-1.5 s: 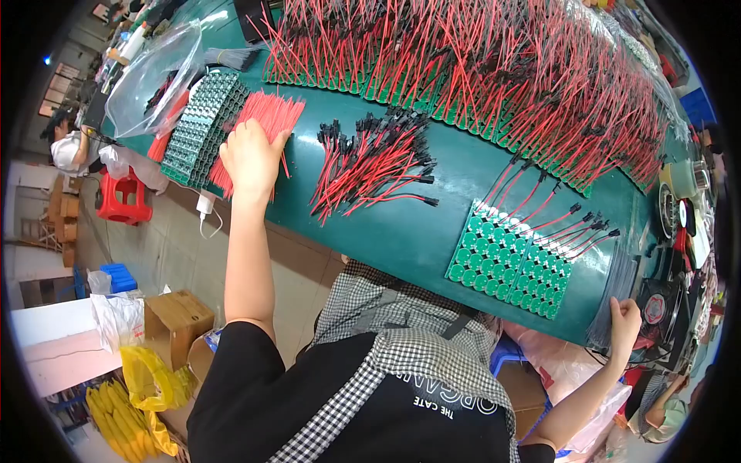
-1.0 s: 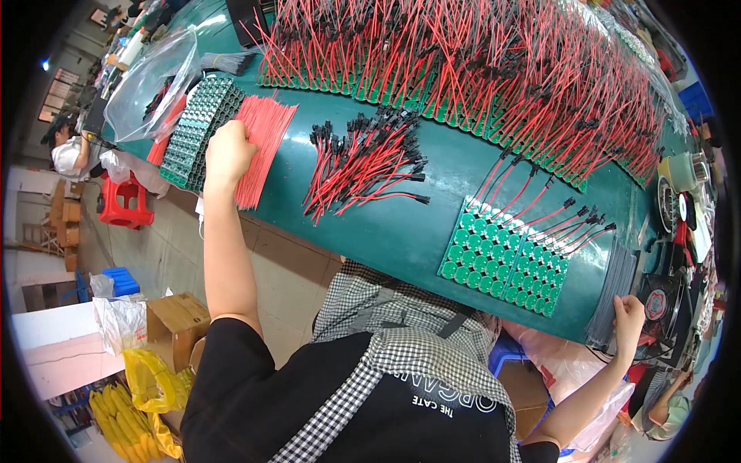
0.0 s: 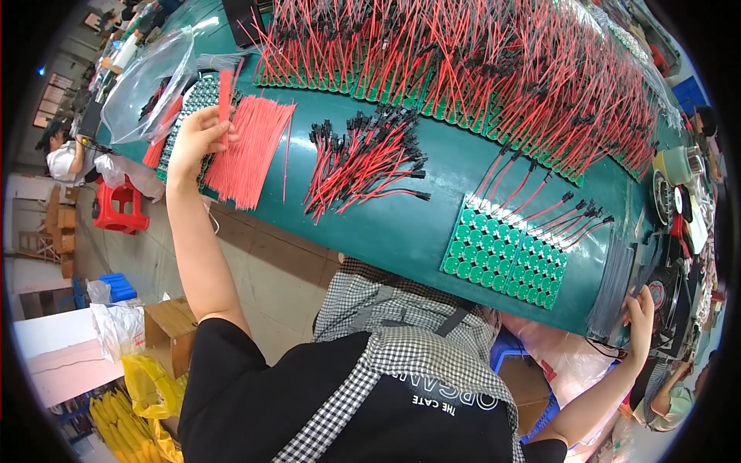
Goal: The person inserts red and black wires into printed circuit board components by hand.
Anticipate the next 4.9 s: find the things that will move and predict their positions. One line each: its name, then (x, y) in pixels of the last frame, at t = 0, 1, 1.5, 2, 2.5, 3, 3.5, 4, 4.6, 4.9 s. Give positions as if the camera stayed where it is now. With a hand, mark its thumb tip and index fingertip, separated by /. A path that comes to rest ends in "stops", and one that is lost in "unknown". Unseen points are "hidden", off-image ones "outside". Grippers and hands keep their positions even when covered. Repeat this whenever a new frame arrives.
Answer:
bunch of red wires: (225, 106) (373, 180) (426, 168) (373, 177) (370, 193) (431, 228) (379, 182) (377, 181) (376, 179) (367, 177)
bunch of black wires: (644, 273) (631, 293) (632, 293) (620, 284) (619, 294) (640, 292) (620, 285) (615, 278) (625, 278) (643, 267)
left hand: (227, 124)/(231, 113) (392, 191)/(395, 180) (424, 200)/(427, 186) (401, 198)/(405, 190) (405, 205)/(407, 197) (467, 257)/(471, 252) (411, 207)/(416, 203) unknown
right hand: (631, 298)/(631, 292) (620, 290)/(618, 287) (619, 294)/(619, 287) (605, 282)/(603, 278) (609, 288)/(605, 282) (619, 291)/(612, 285) (614, 299)/(619, 312) (606, 290)/(616, 298) (615, 288)/(622, 297) (623, 277)/(620, 278)

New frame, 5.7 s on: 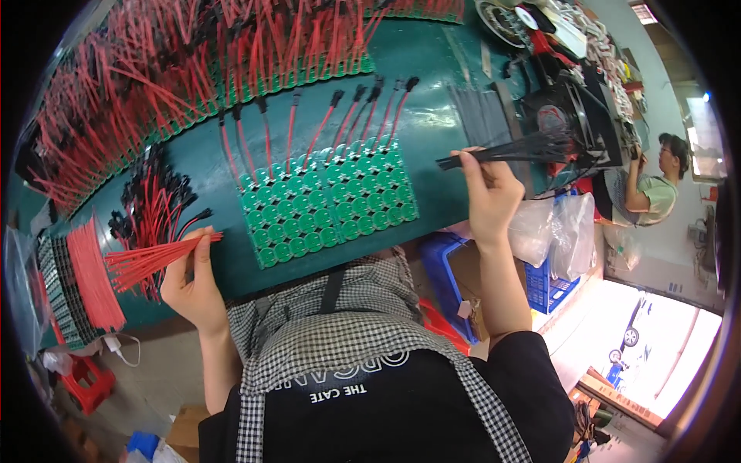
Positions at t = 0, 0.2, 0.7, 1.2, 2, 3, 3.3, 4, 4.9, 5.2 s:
bunch of red wires: (162, 255) (169, 245) (202, 181) (234, 191) (267, 155) (265, 130) (245, 142) (235, 135) (240, 144) (242, 150)
bunch of black wires: (507, 152) (522, 159) (348, 136) (353, 150) (342, 159) (332, 158) (332, 156) (317, 140) (363, 128) (363, 130)
left hand: (202, 238)/(200, 228) (210, 231)/(207, 224) (241, 198)/(236, 188) (247, 204)/(246, 193) (255, 197)/(246, 186) (256, 191)/(246, 179) (254, 195)/(244, 182) (253, 195)/(245, 182) (269, 190)/(257, 186) (269, 190)/(257, 186)
right hand: (461, 158)/(463, 153) (474, 159)/(472, 158) (287, 182)/(288, 169) (288, 183)/(287, 172) (283, 187)/(285, 176) (285, 188)/(280, 171) (285, 184)/(281, 169) (282, 182)/(279, 167) (299, 174)/(306, 167) (301, 177)/(309, 171)

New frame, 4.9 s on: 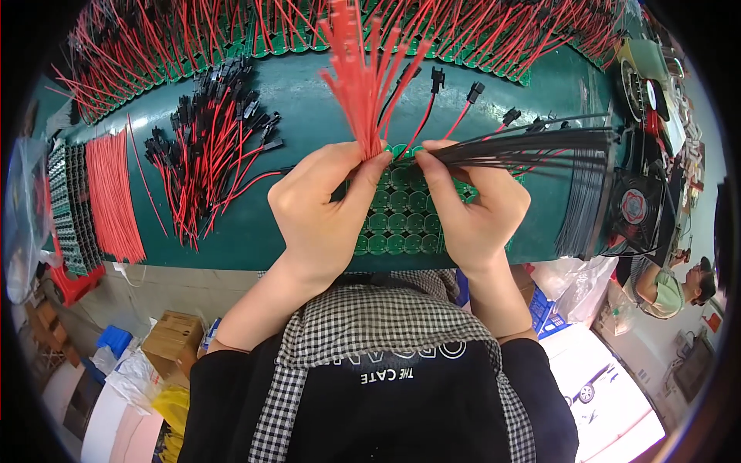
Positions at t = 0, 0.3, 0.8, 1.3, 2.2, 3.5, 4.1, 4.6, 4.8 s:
bunch of red wires: (364, 95) (363, 102) (362, 101) (360, 100) (357, 104) (374, 103) (409, 120) (460, 130) (453, 132)
bunch of black wires: (512, 148) (510, 149) (506, 151) (501, 151) hidden (502, 129) (500, 122) (517, 95) (508, 99)
left hand: (381, 161)/(370, 152) (381, 161)/(370, 152) (380, 159)/(369, 150) (381, 159)/(368, 153) (378, 158)/(368, 152) (393, 166)/(386, 156) (392, 163)/(386, 153) (399, 161)/(403, 151) (397, 161)/(401, 150)

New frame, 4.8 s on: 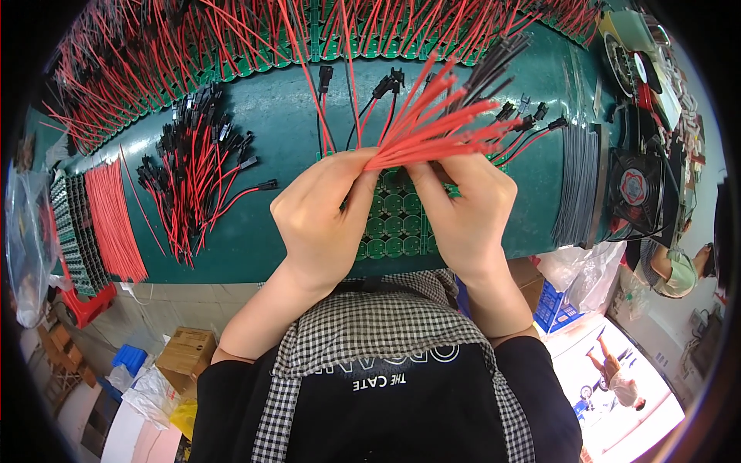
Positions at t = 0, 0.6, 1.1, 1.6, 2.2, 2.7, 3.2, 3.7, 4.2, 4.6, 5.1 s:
bunch of red wires: (424, 130) (430, 123) (438, 120) (312, 91) (412, 152) (460, 215) (215, 125) (253, 42) (184, 77) (194, 212) (320, 145)
bunch of black wires: (477, 87) (436, 79) (493, 79) (464, 101) (499, 120) (480, 181) (607, 207) (593, 195) (582, 188) (595, 192) (500, 129)
left hand: (370, 165)/(372, 154) (377, 163)/(374, 151) (376, 163)/(372, 148) (360, 155)/(357, 145) (431, 261)/(434, 249) (428, 290)/(431, 282) (292, 164)/(296, 147) (353, 100)/(359, 78) (301, 93)/(303, 73) (248, 171)/(243, 159) (373, 169)/(372, 156)
right hand: (407, 158)/(418, 144) (403, 155)/(414, 142) (417, 156)/(424, 144) (439, 142)/(426, 147) (457, 163)/(437, 165) (437, 226)/(428, 220) (560, 192)/(562, 186) (542, 182)/(543, 176) (536, 180)/(541, 176) (539, 187)/(542, 183) (420, 164)/(432, 161)

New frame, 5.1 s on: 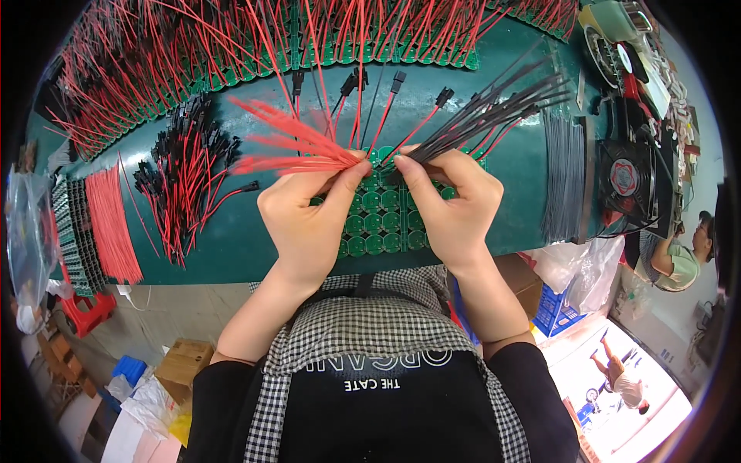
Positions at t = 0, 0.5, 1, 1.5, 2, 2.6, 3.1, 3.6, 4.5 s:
bunch of red wires: (303, 147) (317, 140) (335, 128) (388, 99) (184, 146) (188, 168) (214, 168) (229, 157) (210, 163)
bunch of black wires: (477, 123) (475, 143) (477, 137) (467, 131) (397, 82) (419, 75) (337, 73) (371, 42) (484, 102)
left hand: (354, 168)/(353, 156) (359, 167)/(356, 153) (366, 168)/(356, 159) (371, 163)/(363, 148) (256, 175)/(268, 172) (255, 190)/(253, 180) (277, 190)/(274, 182) (282, 189)/(280, 181) (270, 189)/(270, 180)
right hand: (400, 162)/(412, 159) (400, 161)/(414, 164) (398, 162)/(411, 157) (396, 160)/(409, 151) (392, 156)/(402, 149) (389, 160)/(401, 151) (370, 137)/(385, 144) (380, 118)/(391, 116) (430, 142)/(429, 134)

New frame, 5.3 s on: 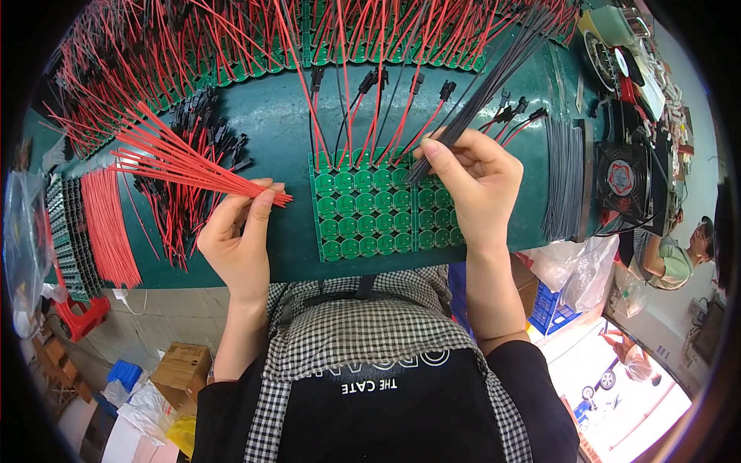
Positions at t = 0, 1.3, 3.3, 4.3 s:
bunch of red wires: (199, 168) (171, 418) hidden (295, 148)
bunch of black wires: (477, 102) (535, 128) hidden (491, 122)
left hand: (267, 192)/(265, 182) (154, 425)/(160, 430) unknown
right hand: (426, 146)/(425, 135) (453, 159)/(455, 153) unknown

